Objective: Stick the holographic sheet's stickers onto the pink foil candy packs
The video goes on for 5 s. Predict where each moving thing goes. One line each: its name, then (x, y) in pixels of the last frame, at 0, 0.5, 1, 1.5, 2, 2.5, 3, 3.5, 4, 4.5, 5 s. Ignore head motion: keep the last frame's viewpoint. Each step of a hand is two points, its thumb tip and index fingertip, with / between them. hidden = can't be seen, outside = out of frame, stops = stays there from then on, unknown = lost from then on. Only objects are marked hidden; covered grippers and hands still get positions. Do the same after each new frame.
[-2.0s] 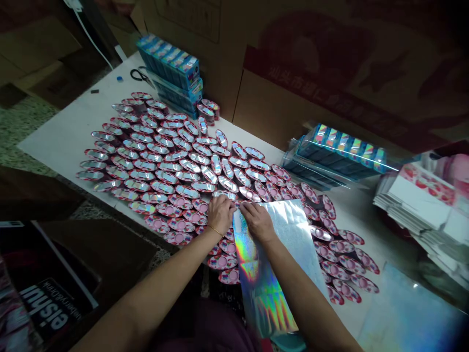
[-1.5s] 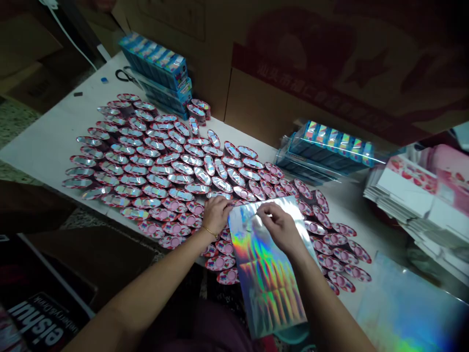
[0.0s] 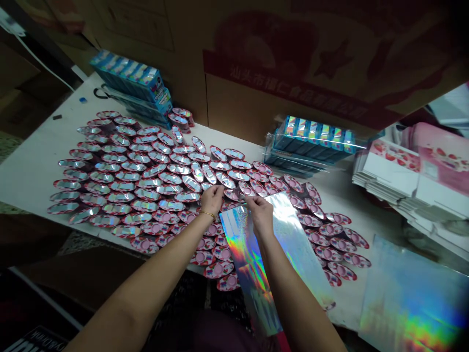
holographic sticker: hidden hidden hidden hidden hidden (257, 207) (251, 191) (250, 188) (257, 189) stops
left hand: (223, 185)/(225, 191) (229, 191)/(228, 194) (228, 190)/(228, 186) (233, 212)/(230, 212) (234, 212)/(231, 213) (237, 202)/(241, 205) (241, 187)/(239, 189) (244, 182)/(244, 181) (243, 219)/(241, 211) (244, 212)/(241, 212) (253, 191)/(258, 203)
right hand: (247, 196)/(245, 200) (246, 197)/(246, 201) (253, 198)/(252, 198) (243, 216)/(236, 207) (247, 220)/(240, 211) (269, 205)/(266, 208) (261, 197)/(257, 199) (257, 196)/(257, 197) (262, 210)/(255, 203) (256, 222)/(254, 219) (282, 207)/(280, 211)

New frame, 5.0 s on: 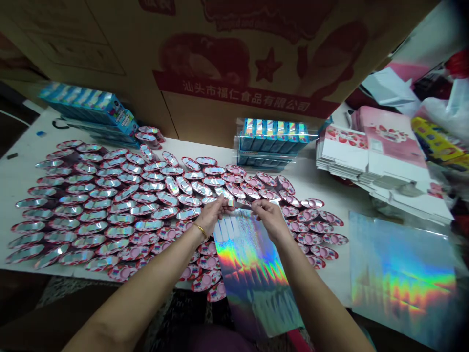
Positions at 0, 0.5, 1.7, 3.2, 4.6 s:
holographic sticker: (243, 204) (234, 189) (236, 182) stops
left hand: (223, 196)/(233, 205) (226, 180)/(225, 183) (216, 172)/(214, 166) (233, 211)/(229, 212) (236, 212)/(235, 216)
right hand: (253, 205)/(252, 209) (244, 194)/(243, 199) (247, 176)/(246, 175) (241, 214)/(237, 207) (248, 219)/(245, 220)

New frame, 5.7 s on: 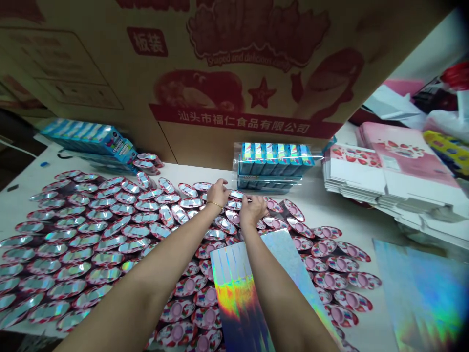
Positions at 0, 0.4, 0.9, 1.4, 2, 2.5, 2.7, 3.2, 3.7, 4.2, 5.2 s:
holographic sticker sheet: (267, 303) (267, 303) (271, 321) (275, 329) (274, 326) (274, 326) (274, 326) (274, 326) (280, 340) (284, 344) (291, 335)
holographic sticker: hidden hidden hidden (267, 249) (239, 221) stops
left hand: (230, 191)/(228, 184) (225, 188)/(224, 183) (244, 246)/(240, 245) (244, 246)/(243, 242) (232, 219)/(231, 222) (231, 211)/(230, 211) (224, 207)/(224, 200) (243, 246)/(240, 246) (251, 251)/(248, 250) (261, 252)/(257, 260) unknown
right hand: (247, 196)/(245, 198) (252, 196)/(249, 194) (252, 245)/(246, 239) (275, 254)/(272, 258) (252, 225)/(250, 227) (246, 223)/(245, 224) (258, 229)/(255, 224) (260, 247)/(253, 237) (267, 250)/(262, 248) (273, 265)/(263, 254) (282, 239)/(281, 241)

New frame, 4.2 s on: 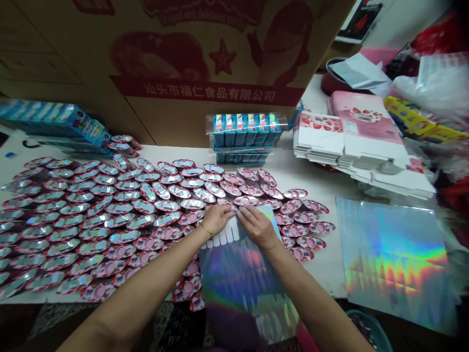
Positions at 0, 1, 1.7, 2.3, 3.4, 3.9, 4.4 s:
holographic sticker sheet: (248, 274) (252, 266) (252, 266) (248, 266) (249, 264) (249, 264) (249, 268)
holographic sticker: hidden (234, 196) (228, 187) (230, 188) hidden hidden hidden
right hand: (244, 222)/(235, 214) (247, 197)/(249, 201) (238, 187)/(237, 191) (246, 211)/(240, 205) (264, 188)/(263, 192) (270, 191)/(267, 190) (249, 208)/(245, 202)

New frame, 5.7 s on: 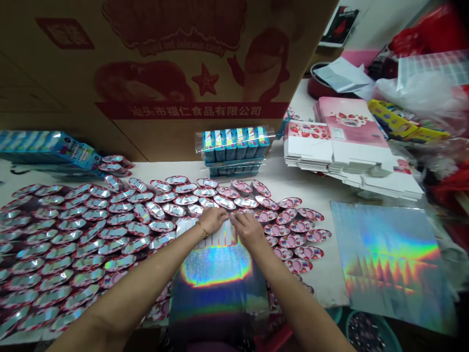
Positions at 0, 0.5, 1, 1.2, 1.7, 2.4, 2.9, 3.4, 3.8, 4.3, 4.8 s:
holographic sticker sheet: (218, 272) (214, 266) (210, 263) (210, 263) (210, 263) (213, 265) (215, 261) stops
holographic sticker: hidden hidden hidden hidden hidden hidden (239, 228) (244, 193) (242, 187) stops
left hand: (229, 216)/(229, 219) (223, 212)/(222, 218) (214, 193)/(222, 202) (219, 193)/(219, 198) (219, 188)/(219, 192) (223, 220)/(222, 220) (223, 212)/(222, 213) (237, 194)/(235, 193) (235, 181)/(235, 176) (237, 213)/(234, 208) (235, 213)/(234, 213)
right hand: (233, 223)/(228, 218) (230, 219)/(227, 219) (241, 196)/(243, 200) (237, 194)/(237, 198) (236, 193)/(236, 196) (238, 218)/(234, 214) (244, 218)/(242, 222) (251, 192)/(251, 195) (251, 186)/(250, 189) (252, 208)/(247, 203) (247, 221)/(242, 220)

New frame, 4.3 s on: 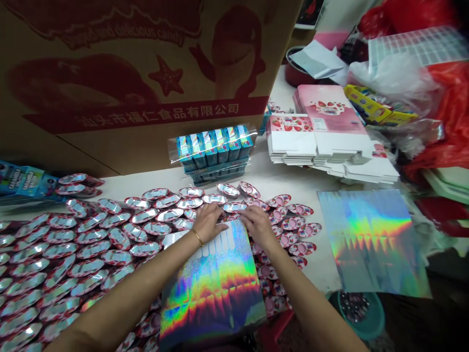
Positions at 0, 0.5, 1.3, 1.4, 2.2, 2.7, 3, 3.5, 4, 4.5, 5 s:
holographic sticker sheet: (211, 277) (212, 279) (216, 277) (216, 277) (218, 280) (218, 284) (221, 287) (220, 287) (219, 288) stops
left hand: (227, 223)/(225, 217) (226, 223)/(225, 222) (244, 193)/(243, 187) (245, 187)/(244, 181) (238, 226)/(234, 218) (236, 225)/(233, 225) stops
right hand: (242, 215)/(238, 211) (240, 230)/(234, 229) (261, 197)/(259, 198) (262, 195)/(259, 196) (252, 223)/(248, 216) (250, 231)/(244, 222) (251, 229)/(246, 222) (247, 229)/(242, 220) (248, 233)/(243, 224) (250, 233)/(245, 230) (248, 232)/(243, 224)

